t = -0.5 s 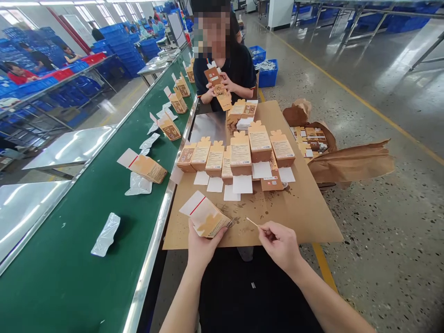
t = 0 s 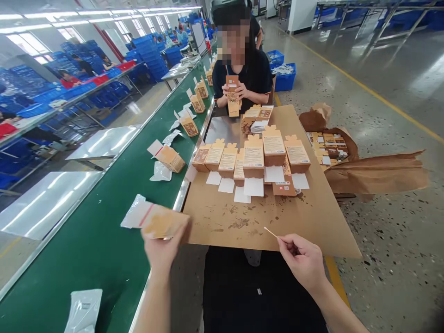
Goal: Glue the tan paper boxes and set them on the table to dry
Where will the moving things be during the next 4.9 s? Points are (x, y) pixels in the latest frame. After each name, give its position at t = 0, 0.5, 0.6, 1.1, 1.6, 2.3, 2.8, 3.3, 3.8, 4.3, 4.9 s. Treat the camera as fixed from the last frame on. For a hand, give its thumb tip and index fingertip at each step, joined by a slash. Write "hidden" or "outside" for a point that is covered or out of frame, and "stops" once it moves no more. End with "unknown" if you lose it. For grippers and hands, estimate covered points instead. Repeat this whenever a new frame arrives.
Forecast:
thin glue swab: (271, 232) (272, 227) (279, 228) (277, 235) (272, 231) (241, 221) (267, 228) (276, 231) (276, 226) (289, 229) (311, 203)
tan paper box: (163, 223) (156, 176) stops
tan paper box: (202, 156) (202, 156) (202, 156) (202, 153) (184, 186) (207, 207) (220, 213) (140, 230) (140, 219) (182, 144) (182, 144)
tan paper box: hidden hidden hidden hidden hidden hidden hidden (214, 148) (214, 148) (214, 148) (188, 196)
left hand: (186, 224)/(165, 220) (155, 241)/(99, 249) (157, 239)/(109, 242) (208, 156)/(203, 153) (188, 196)/(187, 188) (219, 217)/(207, 207) (229, 226)/(210, 215) (172, 230)/(151, 228) (161, 227)/(134, 228) (197, 157)/(187, 153) (186, 201)/(183, 188)
right hand: (276, 237)/(278, 250) (279, 232)/(279, 243) (284, 232)/(285, 242) (285, 240)/(284, 253) (280, 238)/(279, 250) (249, 227)/(249, 239) (272, 232)/(273, 247) (281, 238)/(284, 246) (283, 235)/(285, 241) (294, 236)/(298, 246) (317, 212)/(317, 220)

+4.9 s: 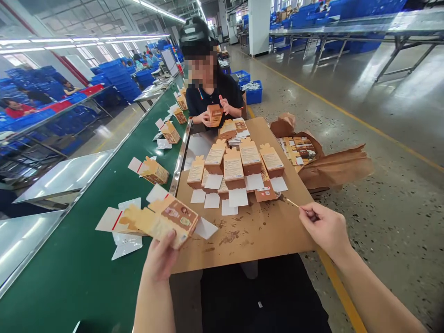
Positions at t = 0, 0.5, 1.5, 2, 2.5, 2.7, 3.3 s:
thin glue swab: (292, 203) (282, 193) (259, 241) (266, 235) (269, 235) (271, 234) (261, 244)
tan paper box: (172, 220) (201, 230) (217, 235) (183, 238) (152, 170) stops
tan paper box: hidden (193, 169) (193, 169) (193, 169) (193, 169) (193, 169) (193, 226)
left hand: (171, 226)/(167, 211) (208, 230)/(203, 222) (230, 244)/(207, 237) (196, 242)/(167, 248) (139, 245)/(79, 262) (167, 192)/(157, 191) (201, 230)/(194, 218)
right hand: (298, 210)/(300, 217) (284, 197)/(290, 203) (267, 246)/(268, 261) (272, 240)/(276, 254) (275, 238)/(279, 252) (276, 239)/(279, 250) (269, 249)/(270, 263)

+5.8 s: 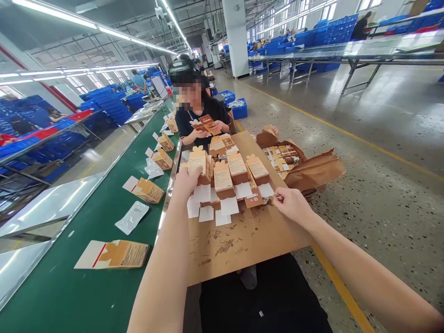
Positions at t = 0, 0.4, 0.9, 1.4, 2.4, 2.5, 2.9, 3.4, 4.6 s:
thin glue swab: (272, 195) (267, 197) (277, 201) (234, 273) (251, 250) (253, 247) (258, 239) (259, 238) (245, 247)
tan paper box: (198, 164) (206, 178) (177, 221) (196, 248) (204, 255) (197, 253) (110, 265) (154, 175) (154, 175)
tan paper box: hidden (185, 180) (185, 180) (185, 180) (185, 180) (185, 180) (185, 180) (186, 181) (209, 247)
left hand: (200, 168)/(193, 171) (206, 182)/(197, 173) (187, 228)/(155, 217) (198, 243)/(191, 241) (222, 253)/(198, 255) (211, 252)/(186, 256) (137, 256)/(102, 274) (188, 166)/(182, 170) (224, 254)/(201, 248)
right hand: (275, 199)/(279, 204) (271, 201)/(275, 205) (281, 202)/(288, 211) (241, 272)/(248, 289) (257, 252)/(264, 267) (261, 250)/(266, 264) (266, 242)/(268, 254) (265, 242)/(269, 255) (254, 250)/(256, 262)

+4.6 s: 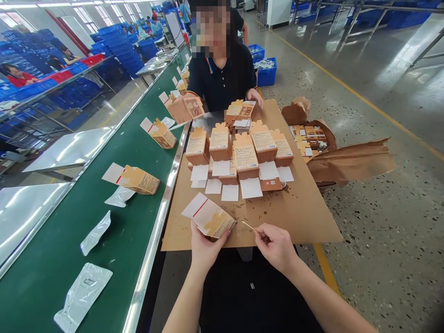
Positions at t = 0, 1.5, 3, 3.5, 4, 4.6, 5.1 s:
thin glue swab: (248, 226) (269, 223) (263, 224) (266, 228) (282, 221) (289, 184) (283, 183)
tan paper box: (212, 219) (143, 171) stops
tan paper box: (197, 145) (202, 129) (214, 222) (144, 233) (141, 156) stops
tan paper box: hidden hidden (199, 134) (199, 134) (199, 134) (201, 133) (150, 210)
left hand: (226, 228)/(204, 217) (206, 133)/(197, 136) (226, 228)/(205, 219) (188, 220)/(167, 217) unknown
right hand: (257, 231)/(257, 242) (278, 228)/(276, 240) (270, 229)/(271, 242) (272, 233)/(274, 245) (290, 227)/(289, 234) (293, 188)/(296, 194) (289, 187)/(291, 192)

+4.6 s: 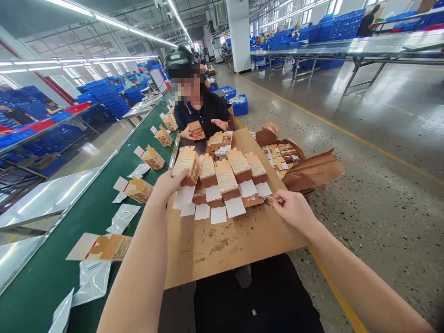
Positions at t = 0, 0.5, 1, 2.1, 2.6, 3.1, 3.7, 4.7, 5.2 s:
thin glue swab: (270, 197) (265, 197) (226, 258) (246, 242) (255, 235) (253, 239) (243, 254) (242, 243) (245, 246)
tan paper box: (186, 165) (140, 244) (181, 242) (187, 250) (122, 214) stops
tan paper box: hidden hidden (193, 161) (193, 161) (193, 161) (195, 160) (173, 243) (193, 252) (196, 252)
left hand: (189, 171)/(181, 178) (154, 246)/(142, 229) (198, 245)/(185, 241) (203, 253)/(174, 258) unknown
right hand: (274, 200)/(277, 206) (271, 200)/(273, 205) (235, 261)/(238, 275) (253, 244)/(259, 258) (261, 238)/(266, 251) (261, 242)/(264, 255) (253, 254)/(253, 267) (250, 246)/(254, 260) (251, 249)/(257, 263)

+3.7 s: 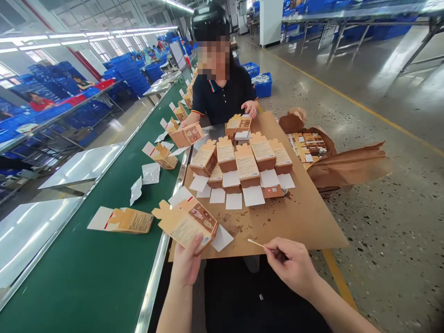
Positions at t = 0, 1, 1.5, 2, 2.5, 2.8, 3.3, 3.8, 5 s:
thin glue swab: (256, 243) (256, 232) (258, 235) (267, 229) (280, 229) (292, 226) (285, 190) (291, 206) (263, 234)
tan paper box: (189, 222) (207, 232) (210, 233) (123, 240) (124, 222) stops
tan paper box: hidden (195, 162) (195, 162) (195, 162) (195, 162) (197, 161) (191, 223) (208, 224) (219, 237)
left hand: (198, 230)/(191, 216) (226, 237)/(207, 233) (229, 236)/(208, 233) (153, 231)/(120, 239) (165, 197)/(159, 196) (199, 166)/(194, 169) (194, 235)/(190, 220) (220, 231)/(208, 221) (237, 247)/(217, 240)
right hand: (267, 245)/(266, 258) (264, 236)/(267, 250) (265, 239)/(269, 253) (274, 235)/(277, 246) (288, 234)/(290, 245) (303, 232)/(301, 241) (290, 196)/(295, 200) (293, 214)/(293, 222) (270, 239)/(272, 254)

